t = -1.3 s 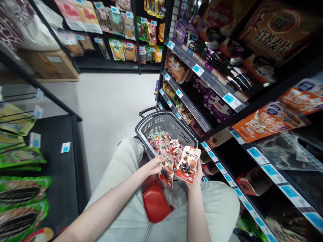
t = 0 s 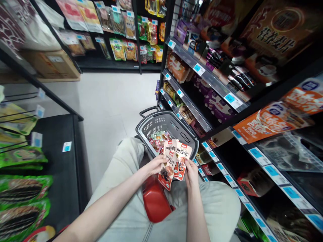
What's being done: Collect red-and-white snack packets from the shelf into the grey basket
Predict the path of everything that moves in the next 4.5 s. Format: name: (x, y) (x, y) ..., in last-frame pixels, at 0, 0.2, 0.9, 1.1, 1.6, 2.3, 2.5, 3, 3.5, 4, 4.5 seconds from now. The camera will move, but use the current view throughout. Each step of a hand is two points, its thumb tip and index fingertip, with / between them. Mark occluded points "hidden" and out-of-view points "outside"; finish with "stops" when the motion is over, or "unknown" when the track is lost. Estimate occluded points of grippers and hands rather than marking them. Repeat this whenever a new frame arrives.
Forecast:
red-and-white snack packet: (182, 160) (181, 161) (181, 150) (181, 150) hidden hidden hidden hidden hidden hidden hidden
red-and-white snack packet: (168, 171) (168, 171) (167, 164) (167, 163) (171, 161) (179, 158) (175, 160) stops
red-and-white snack packet: (170, 150) (169, 150) (164, 144) (164, 144) (165, 144) (168, 162) (166, 164) stops
left hand: (169, 161)/(171, 160) (169, 160)/(172, 159) (167, 154)/(169, 152) (167, 155)/(169, 152) (167, 155)/(168, 149) (169, 159)/(171, 157) stops
right hand: (185, 160)/(184, 160) (186, 161)/(184, 159) (189, 159)/(189, 156) (179, 161)/(179, 160) (175, 163)/(175, 162) (183, 160)/(183, 161) (179, 162)/(179, 160) stops

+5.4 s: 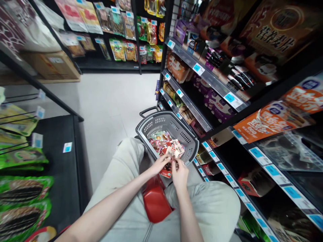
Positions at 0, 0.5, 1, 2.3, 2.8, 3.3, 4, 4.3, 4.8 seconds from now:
red-and-white snack packet: (169, 160) (171, 160) (172, 162) (172, 163) (180, 160) (183, 157) hidden hidden hidden
red-and-white snack packet: (165, 168) (165, 170) (164, 172) (165, 173) (166, 163) (171, 160) (172, 162) stops
right hand: (174, 162)/(173, 159) (178, 160)/(180, 157) (180, 161)/(180, 160) (180, 162)/(178, 161) (186, 160)/(185, 161) (188, 158)/(186, 158) (178, 159)/(178, 161) stops

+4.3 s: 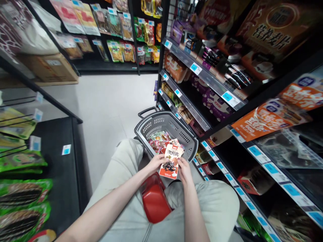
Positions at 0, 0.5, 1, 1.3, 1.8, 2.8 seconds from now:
left hand: (169, 160)/(172, 158) (169, 160)/(172, 158) (169, 159)/(170, 153) (163, 151)/(171, 155) (168, 156)/(170, 154) (169, 157)/(171, 154)
right hand: (177, 159)/(177, 160) (178, 159)/(176, 160) (173, 161)/(172, 159) (172, 161)/(169, 157) (176, 159)/(176, 161) (171, 160)/(168, 159)

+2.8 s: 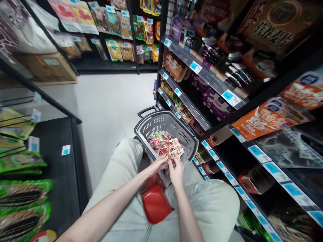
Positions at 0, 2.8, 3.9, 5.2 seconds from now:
bunch of red-and-white snack packets: hidden (256, 190) (162, 154) (161, 156)
left hand: (169, 157)/(171, 153) (168, 173)/(169, 172) (161, 161)/(165, 153) (161, 157)/(164, 152)
right hand: (171, 160)/(168, 159) (269, 204)/(266, 197) (169, 155)/(171, 151) (171, 153)/(169, 151)

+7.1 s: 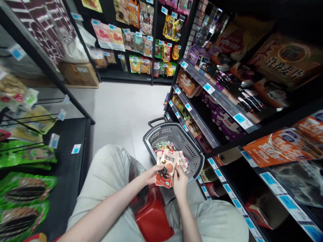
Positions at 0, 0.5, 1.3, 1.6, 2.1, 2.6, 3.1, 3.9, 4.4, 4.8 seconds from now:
bunch of red-and-white snack packets: (167, 168) (169, 169) (165, 167) (162, 165) (162, 165) (163, 167) (161, 168) (161, 166) stops
red-and-white snack packet: hidden hidden (171, 168) (175, 168) (170, 171) (176, 170) (169, 171) (170, 172) (184, 166) (176, 168)
left hand: (165, 168)/(171, 167) (166, 169)/(171, 165) (167, 169)/(169, 165) (166, 163)/(168, 163) (167, 167)/(170, 163) (167, 166)/(168, 167) (168, 168)/(170, 166) (167, 168)/(170, 163) (166, 164)/(167, 161) (163, 160)/(168, 161)
right hand: (175, 171)/(173, 166) (179, 170)/(178, 169) (176, 170)/(176, 169) (178, 168)/(178, 168) (176, 170)/(174, 167) (179, 169)/(178, 173) (172, 170)/(172, 171) (175, 172)/(178, 171) (188, 167)/(189, 169) (182, 168)/(182, 168)

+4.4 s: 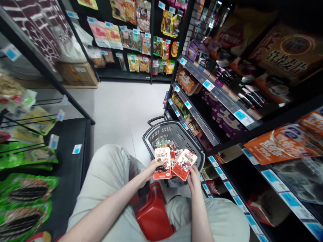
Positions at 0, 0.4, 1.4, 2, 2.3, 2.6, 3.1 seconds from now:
bunch of red-and-white snack packets: (163, 163) (161, 163) (170, 167) (170, 166) (174, 167) (176, 166) (176, 166)
red-and-white snack packet: (184, 165) (176, 166) hidden hidden hidden hidden hidden
left hand: (165, 162)/(167, 159) (162, 159)/(168, 160) (167, 165)/(169, 165) (167, 165)/(169, 165) (168, 166)/(168, 164) (168, 170)/(166, 169) (169, 174)/(166, 173)
right hand: (188, 165)/(190, 167) (182, 167)/(182, 167) (175, 167)/(174, 165) (176, 167)/(177, 171) (180, 166)/(178, 167) (203, 170)/(203, 168) (265, 223)/(269, 218)

